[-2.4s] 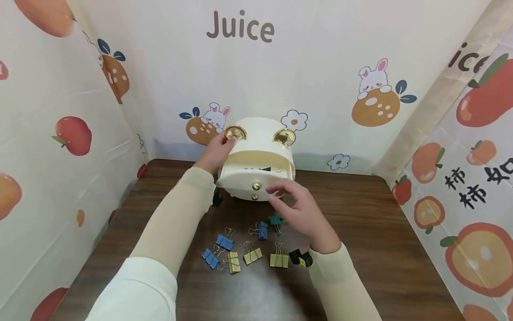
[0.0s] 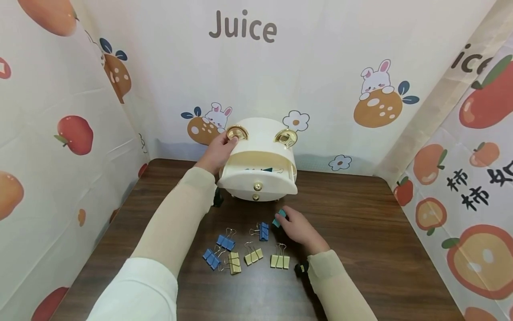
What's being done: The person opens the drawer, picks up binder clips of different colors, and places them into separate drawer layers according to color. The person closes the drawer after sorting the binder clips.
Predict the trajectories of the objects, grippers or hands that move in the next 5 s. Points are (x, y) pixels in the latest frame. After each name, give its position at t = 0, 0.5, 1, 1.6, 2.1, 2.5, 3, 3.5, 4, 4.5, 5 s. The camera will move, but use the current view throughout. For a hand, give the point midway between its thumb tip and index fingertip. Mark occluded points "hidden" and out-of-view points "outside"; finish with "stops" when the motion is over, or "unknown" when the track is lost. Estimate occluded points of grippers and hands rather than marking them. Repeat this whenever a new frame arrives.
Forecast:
teal binder clip: (279, 218) (276, 218) (272, 211) (266, 185) (261, 161) (255, 141) (253, 155) (257, 162) (259, 165) stops
right hand: (278, 219) (273, 217) (270, 211) (262, 182) (257, 155) (256, 140) (253, 160) (260, 165) (262, 156) (256, 164) (264, 178)

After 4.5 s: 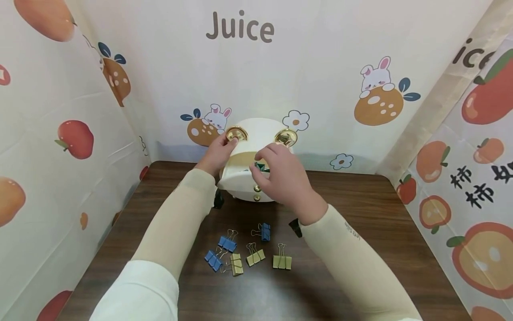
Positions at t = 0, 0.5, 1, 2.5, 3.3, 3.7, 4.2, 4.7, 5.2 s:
teal binder clip: (261, 167) (261, 167) (261, 167) (261, 167) (258, 160) (259, 155) hidden hidden hidden
cream arched drawer with gold knob: (256, 179) (256, 179) (258, 180) (258, 179) (257, 173) (258, 168) (258, 162) stops
right hand: (255, 164) (263, 179) (258, 195) (253, 187) (255, 179) (255, 174) (256, 168) (256, 168) (263, 174)

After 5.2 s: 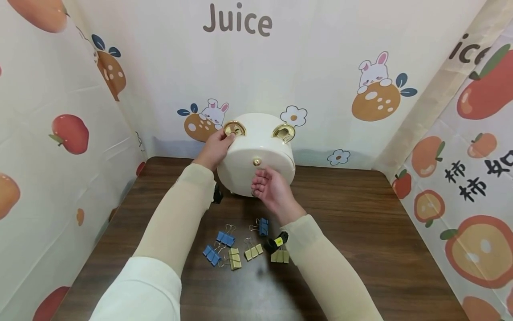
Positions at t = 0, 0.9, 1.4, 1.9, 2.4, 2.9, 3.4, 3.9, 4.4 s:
cream rectangular drawer with gold knob: (250, 178) (250, 178) (250, 178) (254, 176) (256, 177) (256, 180) (256, 183) (257, 188) (256, 189)
right hand: (261, 170) (256, 181) (253, 182) (252, 180) (251, 183) (252, 187) (252, 194) (252, 201) (252, 205)

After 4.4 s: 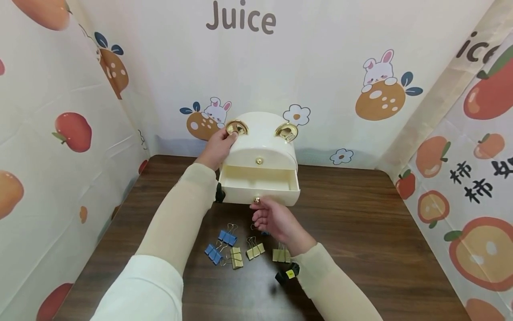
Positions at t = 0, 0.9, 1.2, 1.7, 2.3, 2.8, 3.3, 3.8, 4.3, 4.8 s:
yellow binder clip: (281, 255) (281, 255) (281, 255) (281, 257) (282, 251) (278, 246) (280, 216) (279, 180) (272, 175) (269, 182)
right hand: (254, 204) (271, 231) (274, 243) (277, 247) (281, 240) (277, 234) (280, 209) (279, 174) (271, 168) (265, 173)

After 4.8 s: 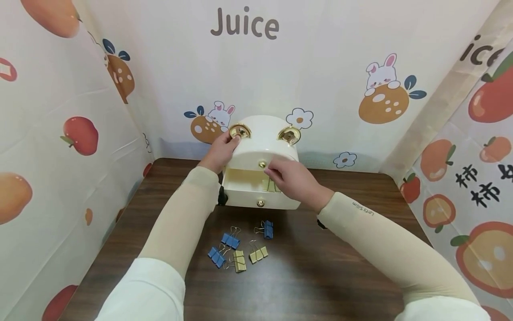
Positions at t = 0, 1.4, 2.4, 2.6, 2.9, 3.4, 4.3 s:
right hand: (269, 176) (269, 184) (267, 179) (264, 186) (256, 214) (251, 239) (256, 256)

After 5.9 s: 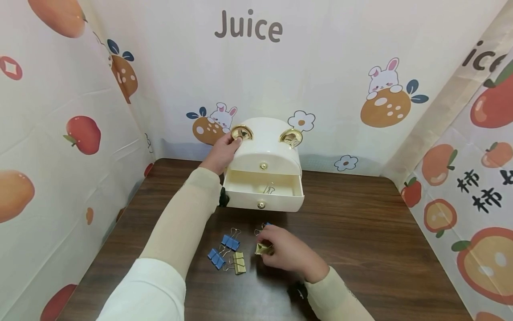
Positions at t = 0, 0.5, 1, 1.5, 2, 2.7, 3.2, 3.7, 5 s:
yellow binder clip: (263, 249) (271, 233) (277, 215) (288, 181) (286, 172) (278, 182) (275, 187) (277, 190) (280, 192)
right hand: (261, 253) (269, 238) (274, 220) (283, 183) (284, 174) (278, 185) (276, 191) (277, 190) (242, 232)

